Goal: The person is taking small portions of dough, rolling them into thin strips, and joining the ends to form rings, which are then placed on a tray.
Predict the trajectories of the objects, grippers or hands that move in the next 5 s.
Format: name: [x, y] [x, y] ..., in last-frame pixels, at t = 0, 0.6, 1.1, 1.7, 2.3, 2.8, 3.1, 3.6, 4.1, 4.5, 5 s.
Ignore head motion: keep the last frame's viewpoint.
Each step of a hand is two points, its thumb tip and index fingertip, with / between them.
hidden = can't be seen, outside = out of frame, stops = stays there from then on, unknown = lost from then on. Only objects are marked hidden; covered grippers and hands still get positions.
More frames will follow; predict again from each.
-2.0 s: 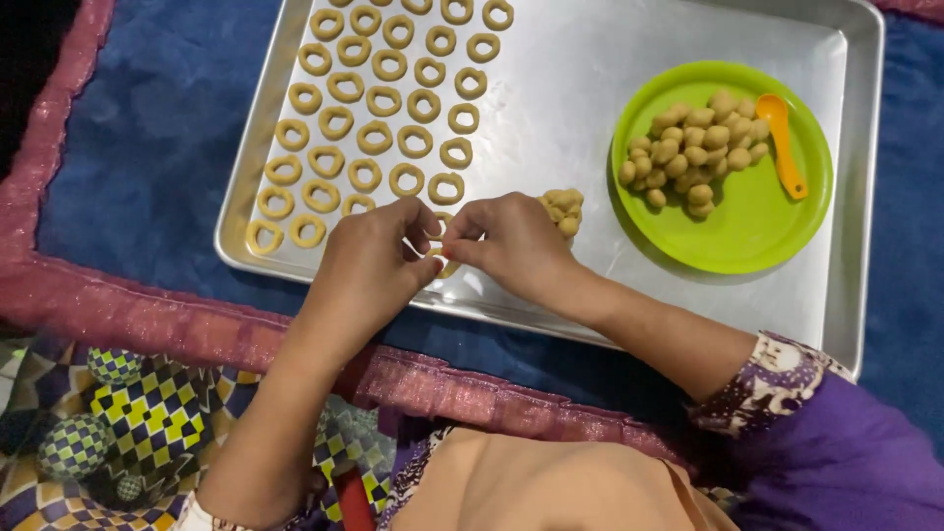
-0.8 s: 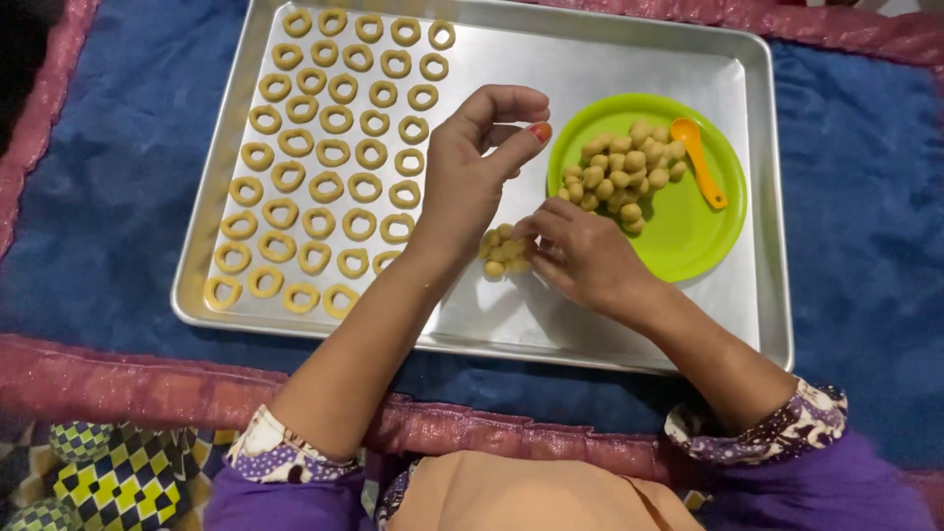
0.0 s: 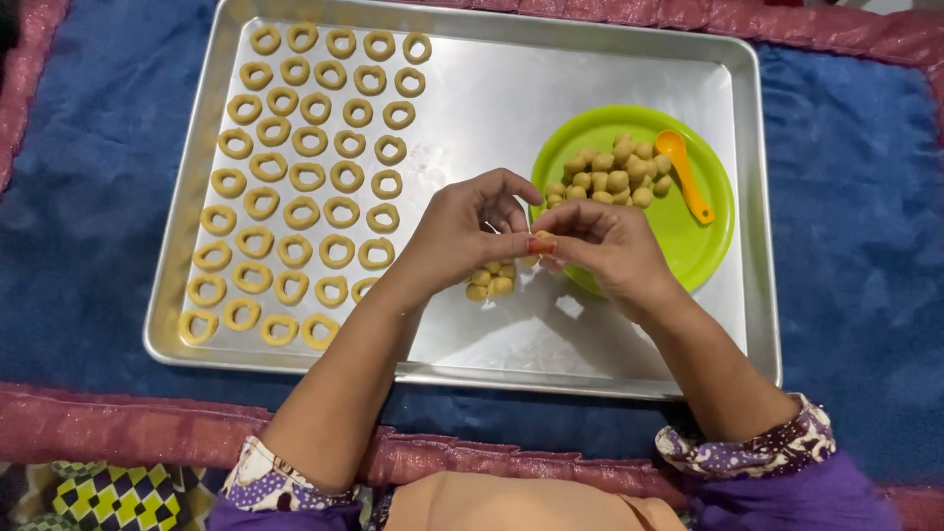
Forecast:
yellow dough piece: [541, 240] [547, 238] [546, 231] [496, 268] [491, 248] [496, 250] [470, 260] [487, 246] [499, 251] [474, 242] [496, 248]
yellow dough piece: [528, 258] [519, 228] [504, 214] hidden hidden hidden hidden hidden hidden hidden hidden
left hand: [538, 249]/[537, 204] [504, 212]/[515, 180] [514, 181]/[506, 187] [421, 171]/[528, 149] [391, 167]/[520, 124] [390, 172]/[525, 131] [386, 166]/[522, 127] [397, 161]/[533, 132] stops
right hand: [539, 245]/[537, 228] [542, 248]/[531, 217] [546, 239]/[532, 212] [490, 287]/[485, 221] [479, 347]/[482, 228] [468, 328]/[497, 208] [463, 353]/[463, 242] [471, 331]/[477, 218] [484, 308]/[493, 195] [465, 337]/[469, 222] [487, 312]/[491, 195]

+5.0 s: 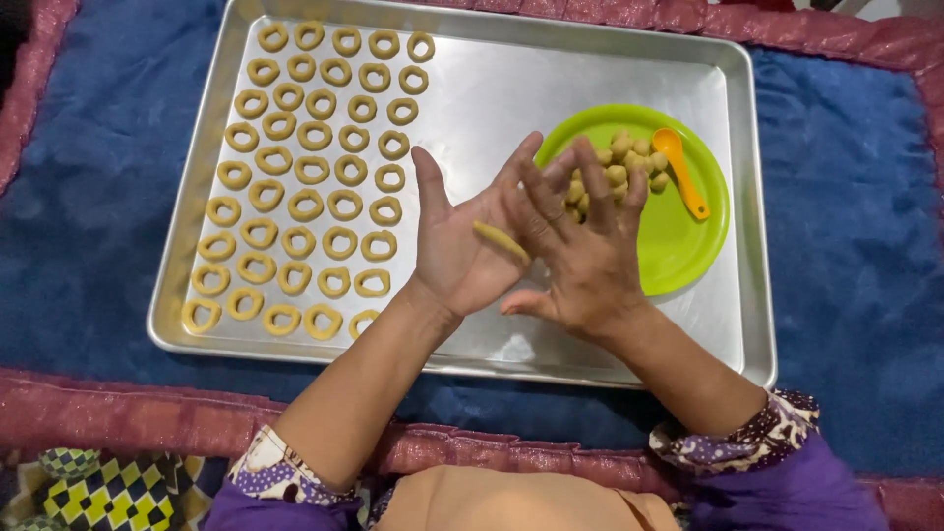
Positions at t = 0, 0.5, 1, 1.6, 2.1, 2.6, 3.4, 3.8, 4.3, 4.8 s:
yellow dough piece: [501, 242] [466, 248] [483, 237] hidden hidden [458, 241] [510, 240] [543, 231] [522, 195] [548, 209]
left hand: [412, 151]/[540, 134] [409, 147]/[533, 132] [408, 152]/[538, 132] [417, 150]/[545, 128] [414, 151]/[542, 127] [417, 146]/[536, 128] [426, 153]/[568, 132] [537, 182]/[579, 187] [512, 163]/[515, 157] [530, 188]/[527, 176]
right hand: [492, 305]/[498, 188] [463, 355]/[460, 249] [471, 328]/[477, 208] [471, 340]/[464, 233] [470, 337]/[458, 239] [465, 351]/[451, 249] [549, 290]/[532, 166] [557, 205]/[563, 190] [538, 234]/[548, 200] [580, 195]/[570, 178]

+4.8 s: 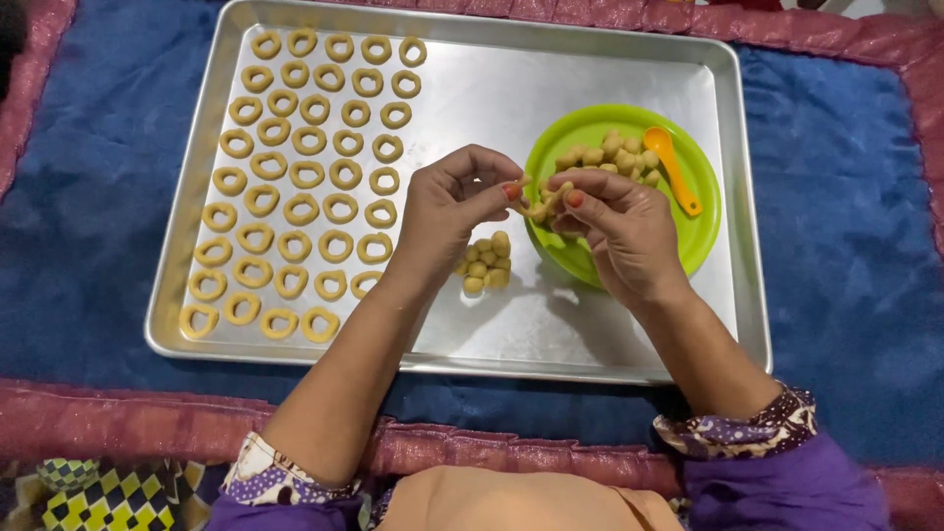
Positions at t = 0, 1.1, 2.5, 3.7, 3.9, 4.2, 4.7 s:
yellow dough piece: [537, 208] [475, 72] [426, 24] stops
yellow dough piece: hidden [496, 188] hidden [483, 208] [479, 207] [471, 205] [462, 208]
left hand: [519, 187]/[515, 176] [460, 71]/[456, 34] outside [373, 134]/[493, 104] [366, 132]/[490, 100] [370, 129]/[503, 102] [373, 129]/[513, 104]
right hand: [568, 193]/[558, 177] [486, 59]/[485, 53] [485, 186]/[493, 172] [451, 287]/[485, 171] [438, 299]/[458, 188] [445, 287]/[470, 176] [442, 297]/[464, 186]

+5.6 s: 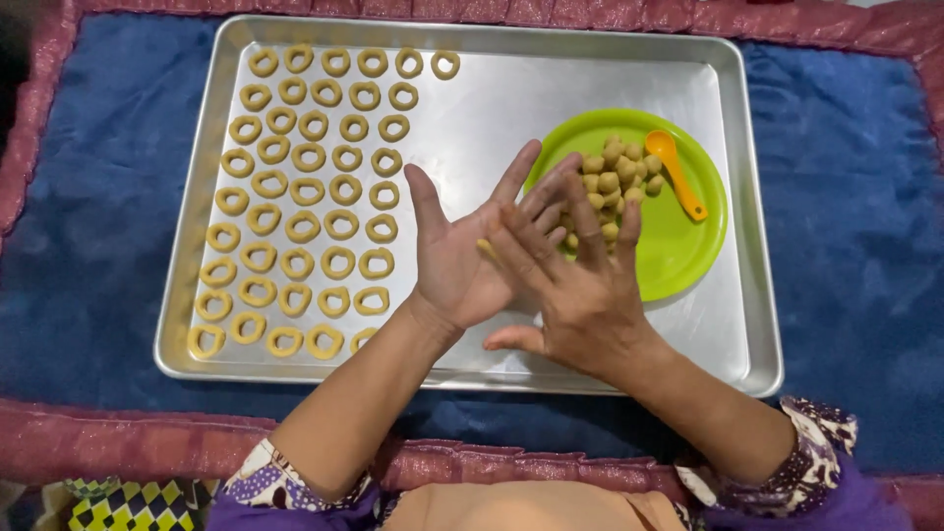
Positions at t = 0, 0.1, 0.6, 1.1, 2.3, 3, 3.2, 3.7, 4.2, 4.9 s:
yellow dough piece: [487, 248] [464, 275] [479, 248] [494, 247] hidden [536, 270] [544, 240] [532, 198] [531, 202] [524, 191]
left hand: [403, 167]/[538, 142] [409, 165]/[538, 140] [399, 171]/[541, 142] [404, 168]/[538, 142] [408, 163]/[542, 139] [466, 173]/[575, 162] [561, 212]/[567, 203] [527, 179]/[519, 156] [513, 178]/[518, 167] [516, 187]/[518, 173]
right hand: [471, 334]/[485, 229] [466, 373]/[460, 272] [474, 348]/[478, 240] [480, 323]/[491, 218] [470, 344]/[467, 247] [528, 248]/[531, 241] [566, 209]/[562, 193] [532, 231]/[548, 210] [568, 195]/[564, 179] [523, 176]/[530, 167]

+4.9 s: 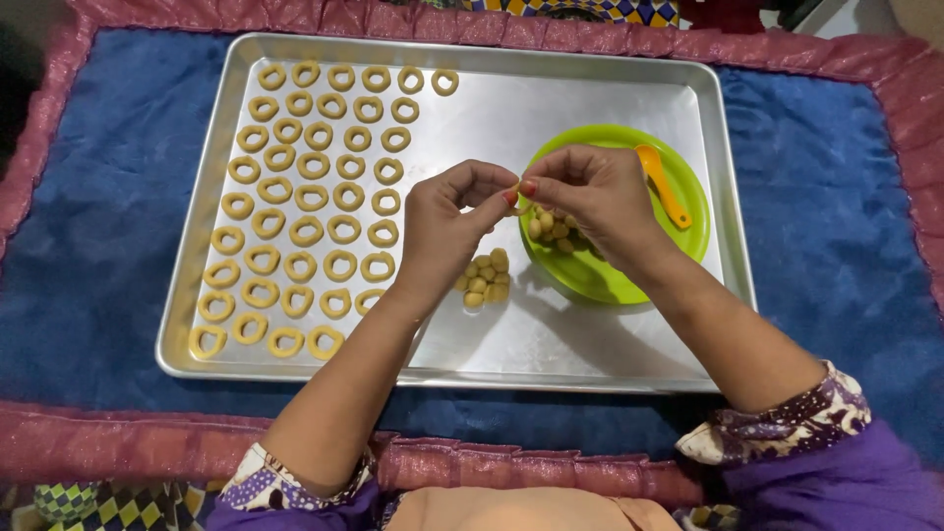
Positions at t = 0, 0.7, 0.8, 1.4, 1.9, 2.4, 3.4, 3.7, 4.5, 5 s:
yellow dough piece: [521, 201] [460, 95] [458, 98] [452, 99] [439, 106] stops
yellow dough piece: [499, 260] [499, 260] [499, 260] [499, 260] [499, 260] [513, 231] hidden hidden [460, 301] [466, 290]
left hand: [512, 198]/[514, 184] [439, 87]/[439, 77] [437, 89]/[440, 83] [438, 89]/[435, 82] [437, 65]/[433, 38] [477, 164]/[525, 148] [409, 191]/[535, 168] [408, 198]/[535, 170] [411, 192]/[539, 171] [397, 186]/[527, 161]
right hand: [519, 187]/[526, 178] [468, 85]/[466, 88] [470, 88]/[466, 88] [466, 89]/[462, 95] [512, 216]/[487, 212] [510, 236]/[510, 218] [459, 399]/[461, 289] [470, 376]/[479, 266] [464, 412]/[458, 297] [468, 399]/[462, 290]

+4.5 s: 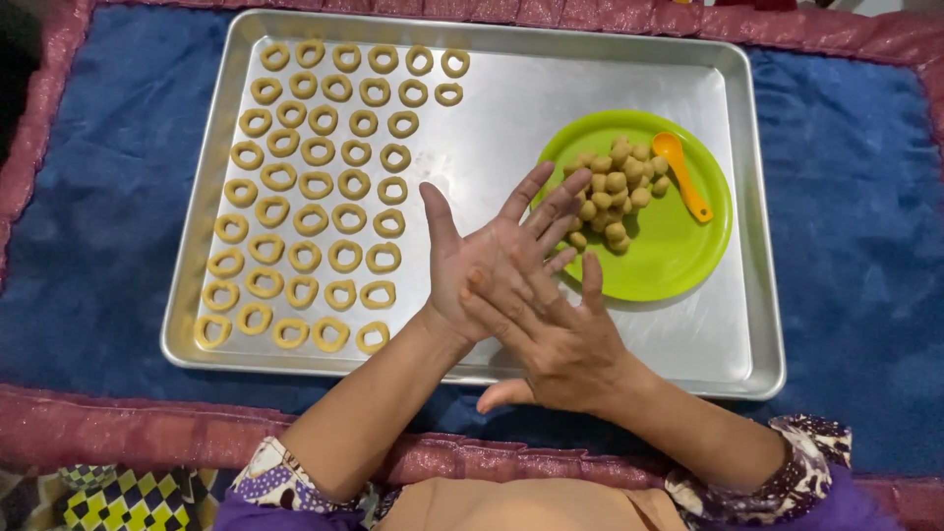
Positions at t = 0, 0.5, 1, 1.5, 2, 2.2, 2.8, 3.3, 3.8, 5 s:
yellow dough piece: [466, 294] [472, 283] [472, 280] [471, 278] [471, 276] [485, 263] [511, 275] [474, 271] [507, 283] [526, 213]
left hand: [419, 183]/[548, 164] [405, 177]/[537, 154] [407, 177]/[540, 152] [412, 177]/[547, 154] [416, 177]/[547, 158] [415, 177]/[550, 157] [423, 176]/[562, 165] [417, 177]/[552, 157] [425, 178]/[565, 161] [515, 182]/[505, 167]
right hand: [468, 401]/[465, 288] [472, 388]/[468, 281] [476, 375]/[473, 267] [472, 368]/[466, 268] [476, 384]/[463, 278] [481, 353]/[483, 242] [506, 326]/[514, 209] [483, 377]/[467, 274] [502, 327]/[511, 217] [571, 235]/[564, 212]

